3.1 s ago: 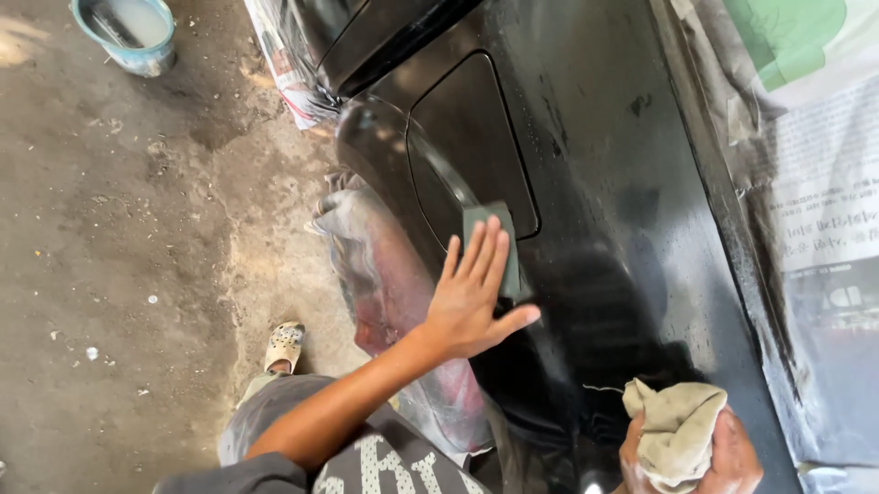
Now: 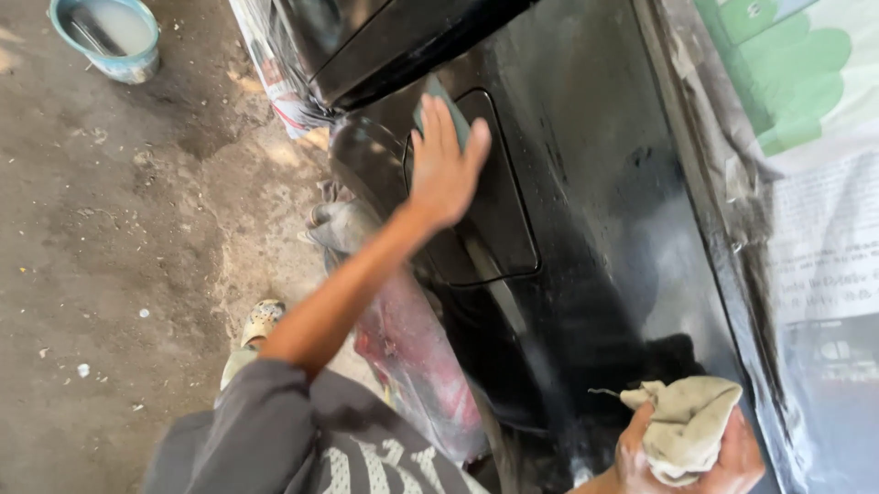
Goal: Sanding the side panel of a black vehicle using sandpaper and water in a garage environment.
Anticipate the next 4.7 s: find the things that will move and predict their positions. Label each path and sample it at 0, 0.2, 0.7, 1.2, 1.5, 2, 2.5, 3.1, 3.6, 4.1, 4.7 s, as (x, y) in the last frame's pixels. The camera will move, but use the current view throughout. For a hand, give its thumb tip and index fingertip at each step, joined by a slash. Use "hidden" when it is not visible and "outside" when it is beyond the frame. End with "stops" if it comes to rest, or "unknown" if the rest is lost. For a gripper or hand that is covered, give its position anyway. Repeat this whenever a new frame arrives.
grey-green sandpaper piece: (445, 115) (489, 248) (448, 192) (438, 185) (448, 255) (490, 291) (513, 283) (355, 133) (427, 182) (499, 331) (628, 161)
beige cloth rag: hidden (689, 429) (696, 442) (692, 452) (683, 434) (735, 446) (478, 323) (307, 92) outside outside outside
left hand: (497, 174)/(449, 125) (525, 274)/(477, 213) (486, 237)/(452, 191) (464, 229)/(432, 188) (469, 288)/(439, 236) (501, 316)/(487, 277) (474, 279)/(489, 304) (312, 98)/(361, 130) outside outside outside

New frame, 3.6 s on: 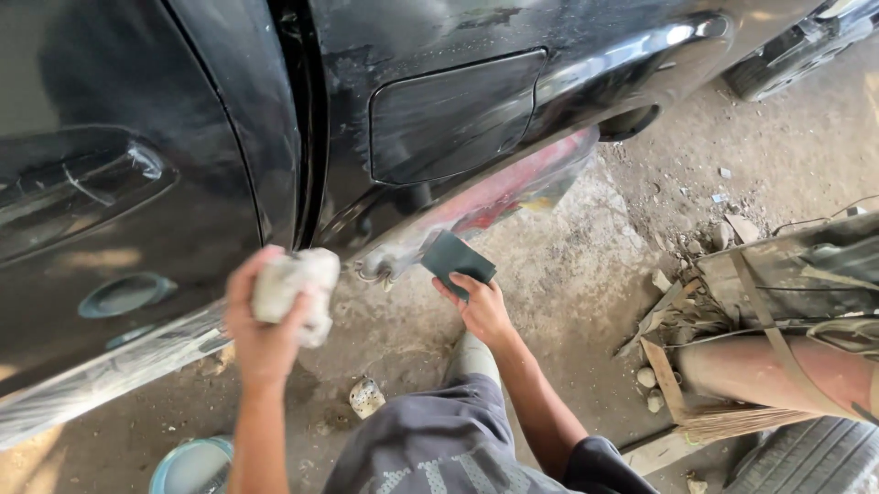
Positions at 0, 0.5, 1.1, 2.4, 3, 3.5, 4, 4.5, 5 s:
grey-green sandpaper piece: (457, 263) (563, 185) (465, 81) (507, 68) (347, 169) (391, 144) (480, 121) (379, 147) (405, 98)
beige cloth rag: (298, 291) (88, 211) (248, 114) (236, 109) (232, 95) (236, 92) (231, 94) (228, 94) (217, 100)
left hand: (309, 292)/(277, 258) (95, 233)/(84, 231) (233, 84)/(235, 73) (214, 94)/(223, 69) (209, 83)/(216, 58) (210, 72)/(214, 55) (209, 65)/(210, 61) (196, 80)/(209, 56) (193, 82)/(200, 59)
right hand: (455, 276)/(454, 252) (551, 200)/(550, 192) (426, 93)/(481, 71) (471, 83)/(514, 67) (348, 170)/(404, 136) (374, 153)/(421, 133) (440, 131)/(484, 120) (372, 145)/(427, 127) (379, 108)/(436, 88)

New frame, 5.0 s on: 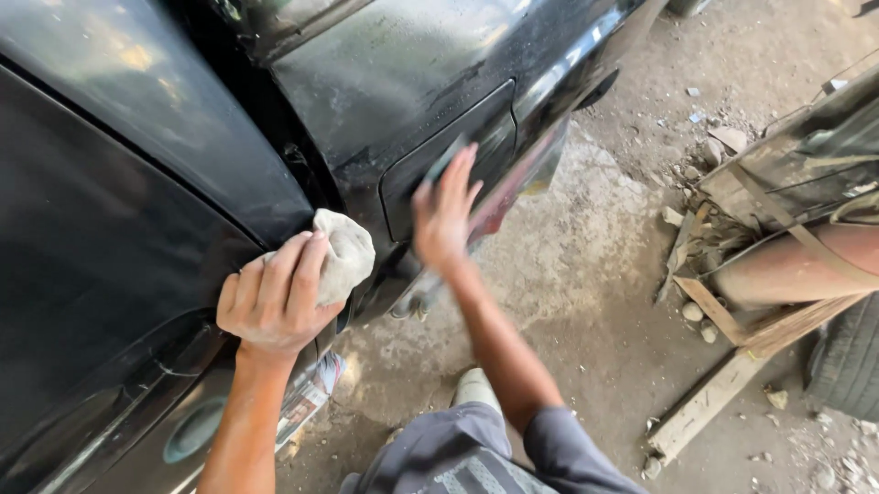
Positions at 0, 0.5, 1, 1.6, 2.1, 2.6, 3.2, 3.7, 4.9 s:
grey-green sandpaper piece: (445, 165) (514, 92) (502, 103) (570, 272) (562, 279) (539, 299) (577, 287) (560, 297) (436, 427)
beige cloth rag: (341, 255) (340, 257) (335, 251) (481, 82) (477, 183) (409, 202) (530, 156) (433, 248) (382, 481)
left hand: (317, 248)/(320, 230) (315, 253)/(320, 236) (320, 246)/(318, 220) (503, 98)/(501, 43) (489, 205)/(513, 166) (436, 219)/(438, 190) (561, 163)/(575, 128) (452, 262)/(479, 240) (391, 491)/(369, 474)
right hand: (425, 182)/(468, 146) (483, 116)/(524, 85) (488, 118)/(518, 90) (579, 264)/(555, 266) (580, 274)/(558, 272) (552, 294)/(530, 298) (589, 282)/(566, 284) (574, 292)/(554, 291) (441, 430)/(428, 409)

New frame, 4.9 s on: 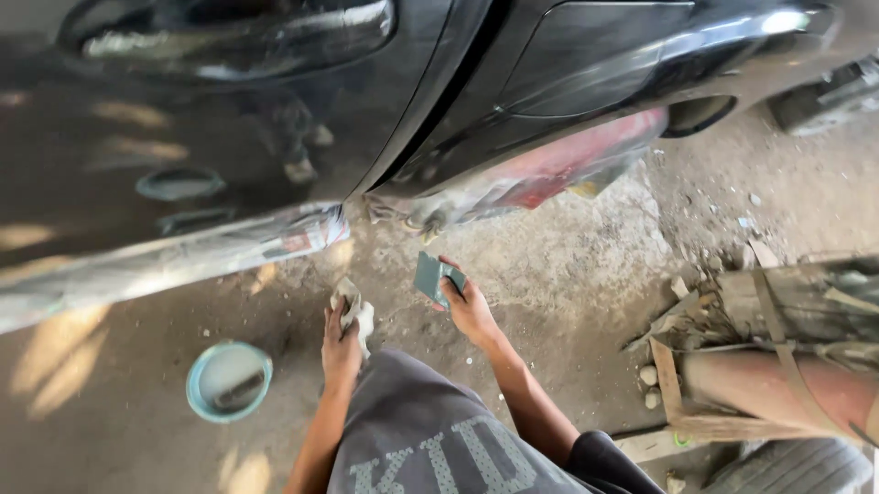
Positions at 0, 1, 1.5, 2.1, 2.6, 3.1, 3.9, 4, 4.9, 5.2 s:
grey-green sandpaper piece: (438, 279) (333, 339) (232, 367) (284, 349) (293, 341) (302, 333) (310, 282) (308, 285) (292, 317) (294, 318)
beige cloth rag: (353, 310) (306, 388) (193, 387) (231, 348) (295, 332) (256, 332) (277, 303) (276, 304) (269, 325) (273, 325)
left hand: (356, 321)/(345, 299) (276, 405)/(253, 390) (195, 406)/(192, 386) (256, 350)/(244, 345) (292, 337)/(277, 327) (267, 337)/(265, 331) (255, 311)/(261, 304) (251, 306)/(254, 306) (281, 316)/(279, 317) (291, 313)/(291, 318)
right hand: (444, 280)/(438, 263) (326, 341)/(309, 351) (224, 371)/(218, 373) (283, 361)/(283, 342) (301, 340)/(314, 331) (295, 340)/(296, 324) (301, 277)/(285, 279) (298, 281)/(285, 281) (279, 320)/(286, 306) (283, 315)/(281, 312)

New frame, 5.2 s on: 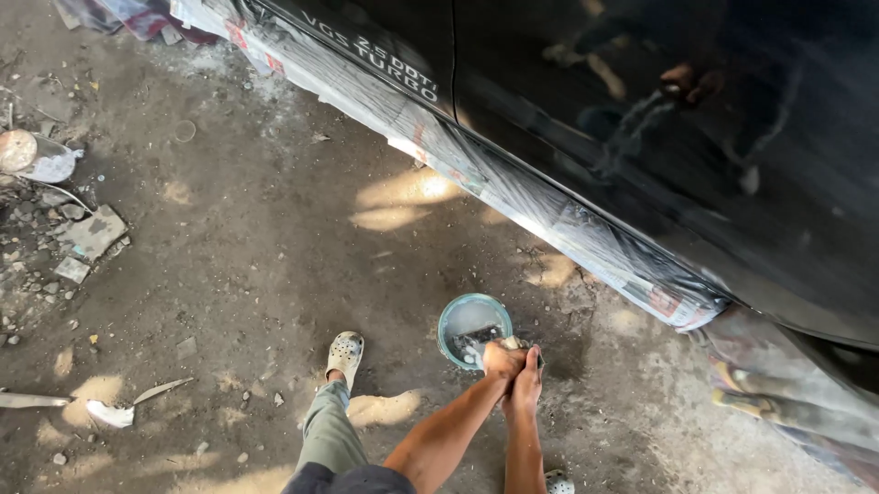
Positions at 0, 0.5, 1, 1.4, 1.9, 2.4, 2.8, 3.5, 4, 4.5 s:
grey-green sandpaper piece: (538, 360) (550, 364) (547, 364) (548, 361) hidden hidden hidden (532, 329) (515, 325) (510, 322)
beige cloth rag: (514, 347) (522, 346) (524, 358) (523, 348) (519, 347) (515, 347) (511, 346) (496, 319) (491, 311) (481, 331)
left hand: (530, 351)/(524, 354) (535, 343)/(527, 354) (549, 366)/(532, 367) (534, 346)/(520, 353) (517, 334)/(518, 351) (512, 332)/(505, 346) (505, 315)/(518, 322) (517, 324)/(510, 318) (504, 321)/(499, 319) (495, 322)/(487, 336)
right hand: (537, 350)/(529, 345) (548, 350)/(541, 337) (550, 354)/(539, 347) (543, 349)/(529, 346) (529, 339)/(508, 336) (514, 342)/(499, 340) (544, 334)/(525, 335) (556, 319)/(537, 318) (507, 337)/(507, 323) (500, 325)/(498, 314)

